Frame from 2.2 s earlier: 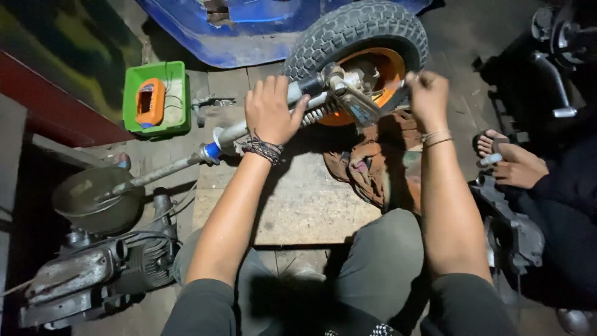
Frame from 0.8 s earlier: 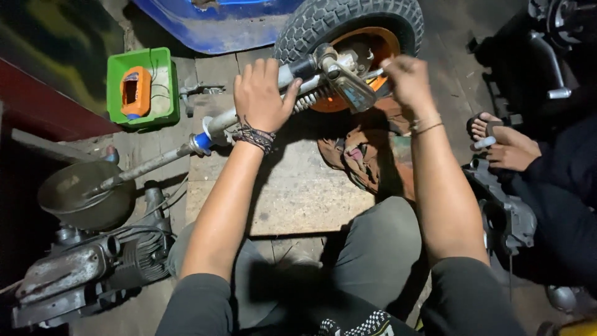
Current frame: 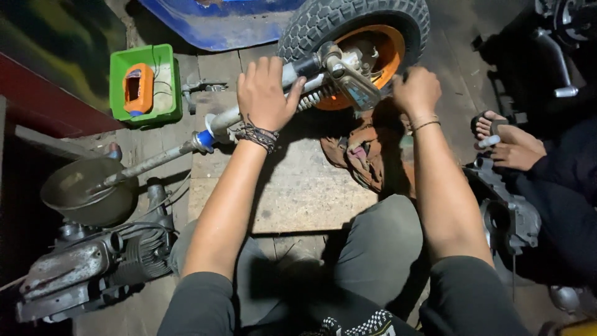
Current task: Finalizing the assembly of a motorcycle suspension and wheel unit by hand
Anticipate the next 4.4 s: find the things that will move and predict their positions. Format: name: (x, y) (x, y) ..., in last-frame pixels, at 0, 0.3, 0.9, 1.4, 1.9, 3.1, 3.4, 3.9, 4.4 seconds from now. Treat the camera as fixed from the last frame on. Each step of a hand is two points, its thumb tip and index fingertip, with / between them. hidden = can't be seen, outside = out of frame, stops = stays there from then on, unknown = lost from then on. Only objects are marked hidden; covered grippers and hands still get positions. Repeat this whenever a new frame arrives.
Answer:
small silver wrench: (390, 86) (377, 60) (378, 59) (384, 65) (388, 86) (368, 61) (381, 65) (378, 58) (371, 63)
right hand: (396, 76)/(405, 88) (388, 49)/(385, 61) (391, 47)/(393, 60) (394, 54)/(396, 71) (396, 67)/(400, 79) (365, 61)/(372, 64) (381, 62)/(382, 70) (375, 55)/(385, 70) (366, 59)/(364, 66)

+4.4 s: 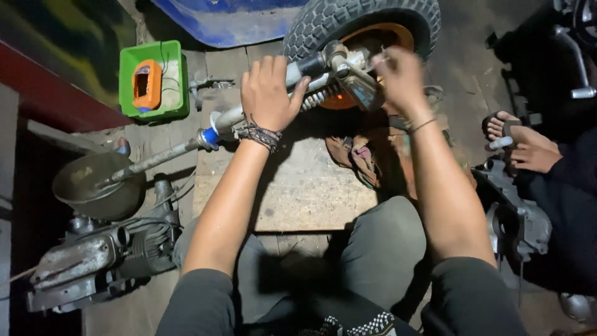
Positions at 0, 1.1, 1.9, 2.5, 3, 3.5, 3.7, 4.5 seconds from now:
small silver wrench: (378, 62) (379, 59) (385, 56) (391, 65) (398, 57) (387, 68) (381, 72) (377, 66)
left hand: (307, 75)/(284, 69) (308, 76)/(284, 71) (307, 78)/(282, 69) (308, 80)/(283, 73) (307, 76)/(282, 69) (306, 80)/(284, 71) (307, 80)/(282, 70) (333, 87)/(322, 54)
right hand: (373, 57)/(371, 65) (372, 60)/(391, 75) (381, 50)/(390, 64) (383, 66)/(389, 69) (410, 47)/(419, 63) (397, 60)/(403, 69) (388, 65)/(392, 76) (383, 61)/(389, 67)

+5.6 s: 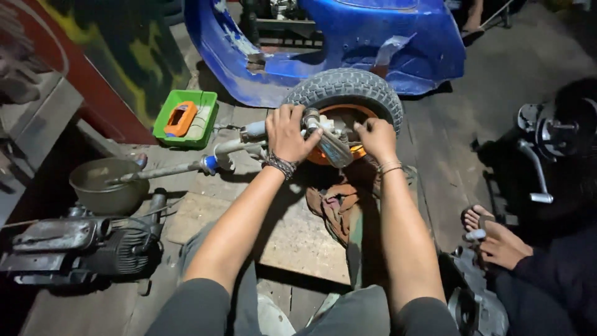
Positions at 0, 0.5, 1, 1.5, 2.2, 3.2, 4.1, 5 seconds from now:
small silver wrench: (354, 128) (355, 126) (349, 127) (353, 120) (338, 117) (352, 132) (342, 120) (333, 116)
right hand: (357, 127)/(362, 135) (353, 122)/(368, 124) (345, 125)/(358, 135) (350, 116)/(367, 130) (339, 112)/(356, 129) (349, 129)/(366, 139) (343, 118)/(353, 131) (333, 114)/(342, 127)

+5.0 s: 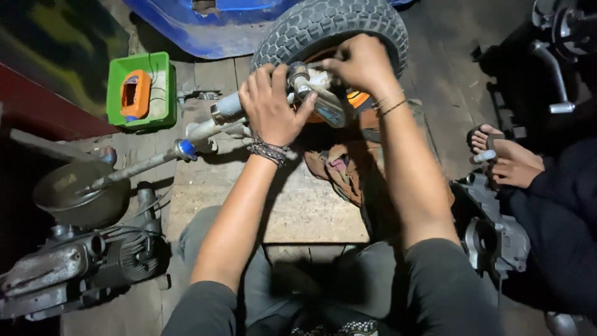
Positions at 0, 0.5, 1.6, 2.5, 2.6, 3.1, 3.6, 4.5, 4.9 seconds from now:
small silver wrench: (322, 64) (330, 58) (363, 84) (359, 85) (360, 85) (357, 85) (355, 88) (364, 80) (358, 83)
left hand: (313, 91)/(286, 70) (313, 89)/(286, 68) (312, 85)/(283, 63) (330, 84)/(316, 57) (332, 83)/(317, 58) (333, 82)/(315, 56) (334, 85)/(317, 61) (333, 79)/(315, 57) (334, 79)/(316, 56)
right hand: (321, 62)/(335, 77) (327, 54)/(335, 68) (366, 61)/(372, 77) (370, 76)/(385, 93) (371, 75)/(388, 96) (367, 64)/(378, 86) (364, 80)/(375, 100) (381, 69)/(388, 74) (368, 77)/(371, 73)

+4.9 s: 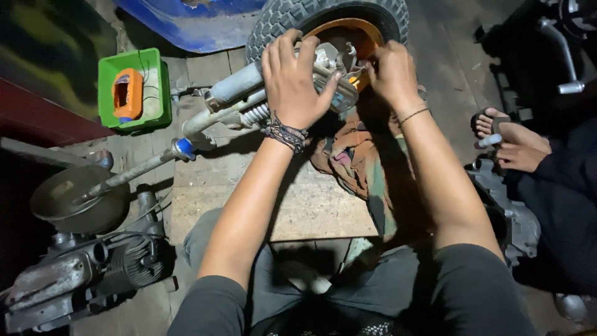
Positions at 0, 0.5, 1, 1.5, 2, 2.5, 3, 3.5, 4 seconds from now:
left hand: (335, 68)/(315, 44) (336, 70)/(315, 44) (336, 70)/(315, 45) (337, 70)/(316, 47) (335, 85)/(315, 58) stops
right hand: (369, 64)/(372, 59) (365, 64)/(375, 64) (359, 84)/(355, 80) (359, 83)/(355, 80) (356, 83)/(352, 74) (352, 79)/(350, 74) (353, 85)/(351, 80) (353, 83)/(354, 84) (354, 79)/(356, 93)

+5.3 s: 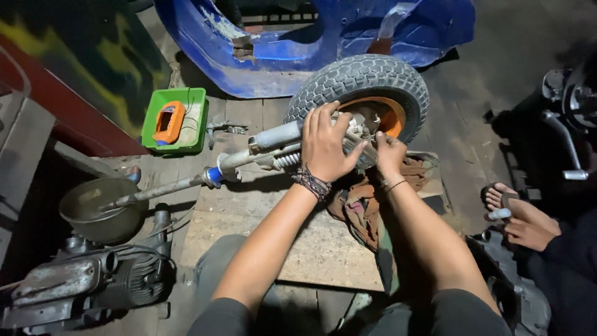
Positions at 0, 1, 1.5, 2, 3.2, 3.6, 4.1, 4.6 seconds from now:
small silver wrench: (371, 137) (373, 137) (372, 136) (372, 135) (373, 139) (377, 136) (384, 134) (388, 120)
right hand: (381, 135)/(378, 144) (384, 133)/(378, 142) (384, 134)/(380, 146) (380, 131)/(378, 141) (379, 132)/(390, 149) (379, 136)/(380, 145) (393, 130)/(391, 128) (397, 124)/(398, 120)

